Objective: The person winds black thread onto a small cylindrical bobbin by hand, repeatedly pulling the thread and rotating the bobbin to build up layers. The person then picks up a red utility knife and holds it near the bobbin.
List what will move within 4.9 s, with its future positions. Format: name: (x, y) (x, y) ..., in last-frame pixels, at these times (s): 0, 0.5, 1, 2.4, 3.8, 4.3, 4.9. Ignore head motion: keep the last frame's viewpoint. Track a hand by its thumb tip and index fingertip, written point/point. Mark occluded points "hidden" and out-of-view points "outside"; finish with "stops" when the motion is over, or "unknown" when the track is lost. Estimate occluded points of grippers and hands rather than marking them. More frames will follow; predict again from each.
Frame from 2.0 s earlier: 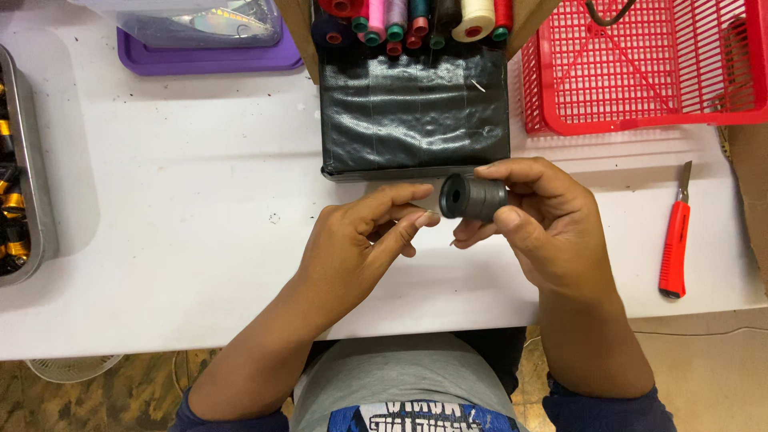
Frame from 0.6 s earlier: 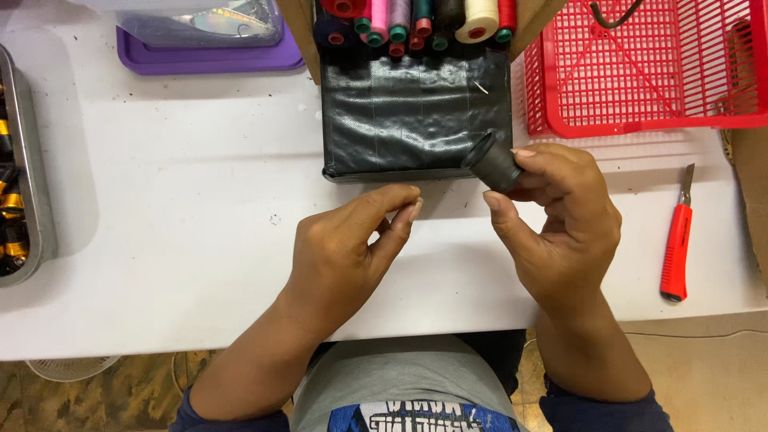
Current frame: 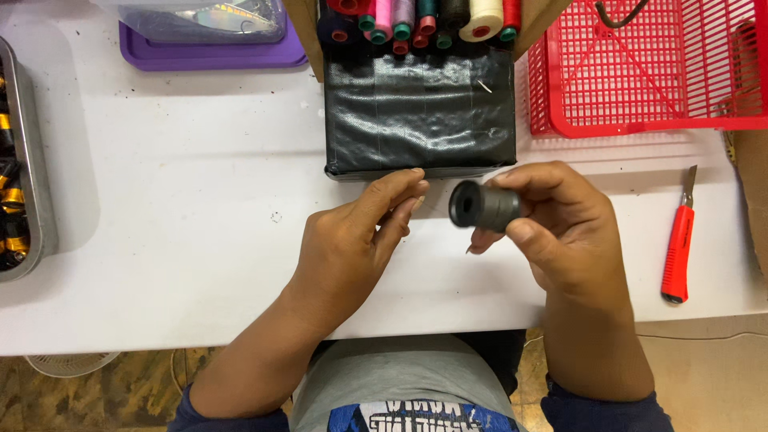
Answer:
black thread-wrapped cylindrical bobbin: (484, 206) (439, 209) (480, 168) (470, 232) (486, 171) (495, 158) (482, 184)
left hand: (409, 205)/(416, 174) (370, 188)/(371, 174) (398, 209)/(402, 199) (400, 202)/(408, 174) (410, 208)/(417, 196) (410, 207)/(416, 194) (413, 207)/(422, 185)
right hand: (512, 226)/(503, 186) (447, 234)/(448, 201) (479, 195)/(506, 163) (496, 250)/(487, 211) (488, 204)/(519, 167) (494, 189)/(526, 158) (493, 215)/(514, 175)

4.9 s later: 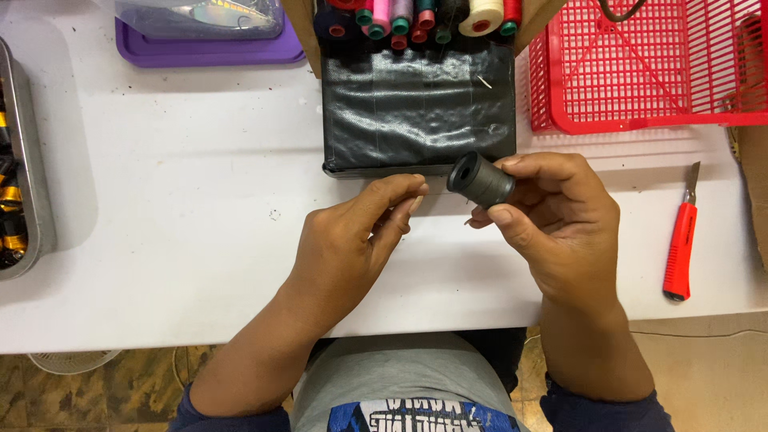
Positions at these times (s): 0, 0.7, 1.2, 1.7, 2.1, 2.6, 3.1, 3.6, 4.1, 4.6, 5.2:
black thread-wrapped cylindrical bobbin: (481, 181) (451, 184) (467, 172) (471, 169) (471, 182) (434, 259) (437, 210) (377, 259) (345, 262) (336, 256) (342, 262)
red utility knife: (683, 235) (683, 235) (683, 235) (683, 235) (683, 235) (683, 235) (683, 235) (683, 235) (683, 235) (688, 218) (687, 225)
left hand: (411, 205)/(420, 182) (398, 205)/(407, 189) (411, 210)/(419, 201) (418, 211)/(424, 201) (420, 215)/(426, 200) (416, 209)/(445, 195) (403, 245)/(406, 231) (402, 276)/(393, 233) (354, 278)/(358, 238) (328, 263)/(334, 229) (337, 271)/(352, 239)
right hand: (492, 212)/(514, 172) (456, 210)/(467, 177) (466, 198)/(487, 170) (469, 199)/(496, 169) (474, 214)/(504, 176) (452, 281)/(450, 243) (437, 238)/(462, 209) (389, 286)/(403, 265) (590, 233)/(604, 222) (684, 229)/(701, 222) (681, 226)/(699, 221)

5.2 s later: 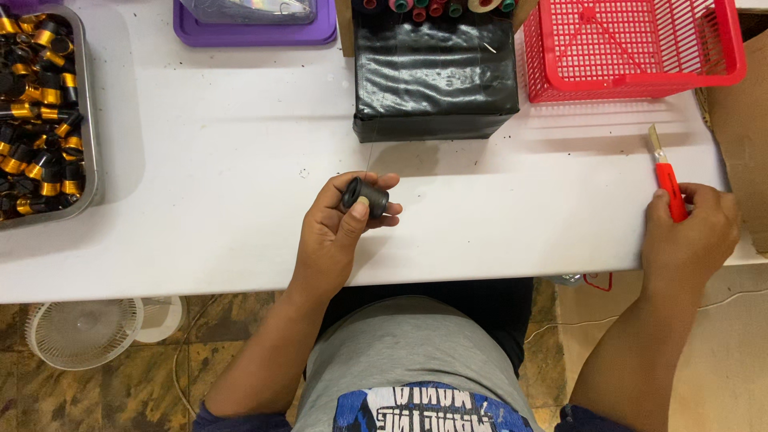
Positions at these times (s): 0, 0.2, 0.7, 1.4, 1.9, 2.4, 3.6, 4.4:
black thread-wrapped cylindrical bobbin: (366, 198) (380, 202) (429, 214) (483, 165) (493, 140) (459, 158) (444, 189) (429, 183)
left hand: (364, 201)/(374, 182) (376, 207)/(389, 180) (429, 223)/(435, 180) (445, 172)/(450, 168) (425, 158)/(429, 170) (422, 170)/(431, 178) (421, 169)/(426, 176) (418, 184)/(427, 176)
right hand: (665, 196)/(680, 190) (665, 187)/(693, 170) (434, 234)/(450, 200) (508, 183)/(497, 145) (479, 160)/(495, 112) (465, 167)/(468, 140) (458, 195)/(462, 183) (444, 192)/(450, 186)

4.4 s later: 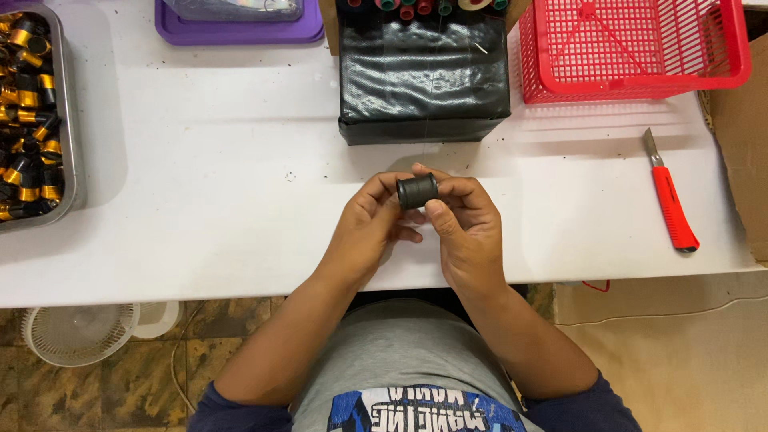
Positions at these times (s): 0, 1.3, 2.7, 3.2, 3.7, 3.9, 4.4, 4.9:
black thread-wrapped cylindrical bobbin: (416, 191) (419, 196) (425, 203) (421, 207) (420, 208) (418, 213) (413, 221) (420, 225)
red utility knife: (668, 193) (668, 193) (668, 193) (668, 193) (667, 193) (660, 192) (560, 195) (476, 204)
left hand: (406, 190)/(416, 182) (409, 215)/(405, 178) (416, 221)/(416, 184) (412, 220)/(411, 187) (412, 226)/(411, 188) (410, 228)/(408, 195) (407, 229)/(407, 205) (417, 240)/(398, 189)
right hand: (431, 201)/(438, 194) (407, 89)/(466, 123) (411, 76)/(461, 128) (680, 121)/(708, 16) (661, 209)/(683, 191) (660, 208)/(672, 194) (551, 203)/(559, 183) (477, 207)/(478, 190)

